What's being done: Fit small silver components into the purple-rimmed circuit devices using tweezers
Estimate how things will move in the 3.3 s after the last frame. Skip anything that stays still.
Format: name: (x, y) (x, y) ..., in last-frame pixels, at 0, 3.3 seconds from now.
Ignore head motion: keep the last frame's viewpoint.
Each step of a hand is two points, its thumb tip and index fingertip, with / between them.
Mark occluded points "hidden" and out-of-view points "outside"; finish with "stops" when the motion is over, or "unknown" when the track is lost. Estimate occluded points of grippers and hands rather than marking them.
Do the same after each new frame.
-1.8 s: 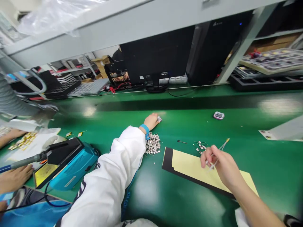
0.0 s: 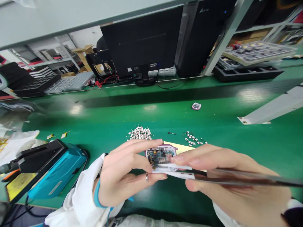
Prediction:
metal tweezers with yellow end: (232, 179) (192, 199)
purple-rimmed circuit device: (161, 158) (164, 175)
left hand: (160, 177)/(154, 174) (170, 206)/(156, 183)

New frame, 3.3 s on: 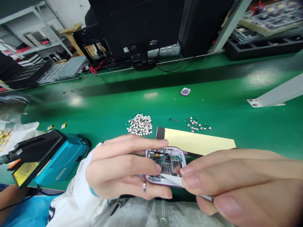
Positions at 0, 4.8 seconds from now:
purple-rimmed circuit device: (165, 166) (153, 147)
left hand: (172, 198)/(156, 172) (157, 156)/(149, 147)

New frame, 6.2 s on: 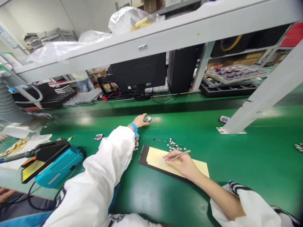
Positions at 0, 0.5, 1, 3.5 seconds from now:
metal tweezers with yellow end: (178, 156) (222, 137) (215, 182) (159, 138)
purple-rimmed circuit device: (148, 119) (148, 113) (146, 161) (144, 138)
left hand: (148, 122)/(148, 117) (149, 120)/(150, 113) (143, 166)/(135, 173) (147, 152)/(143, 145)
right hand: (165, 161)/(166, 158) (189, 143)/(193, 137) (161, 178)/(163, 173) (161, 155)/(153, 138)

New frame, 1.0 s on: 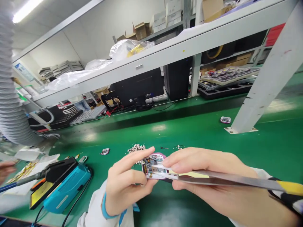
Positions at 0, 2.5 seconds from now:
metal tweezers with yellow end: (227, 180) (165, 143)
purple-rimmed circuit device: (155, 166) (151, 146)
left hand: (153, 174)/(146, 182) (155, 159)/(151, 152)
right hand: (173, 184)/(174, 176) (169, 160)/(159, 142)

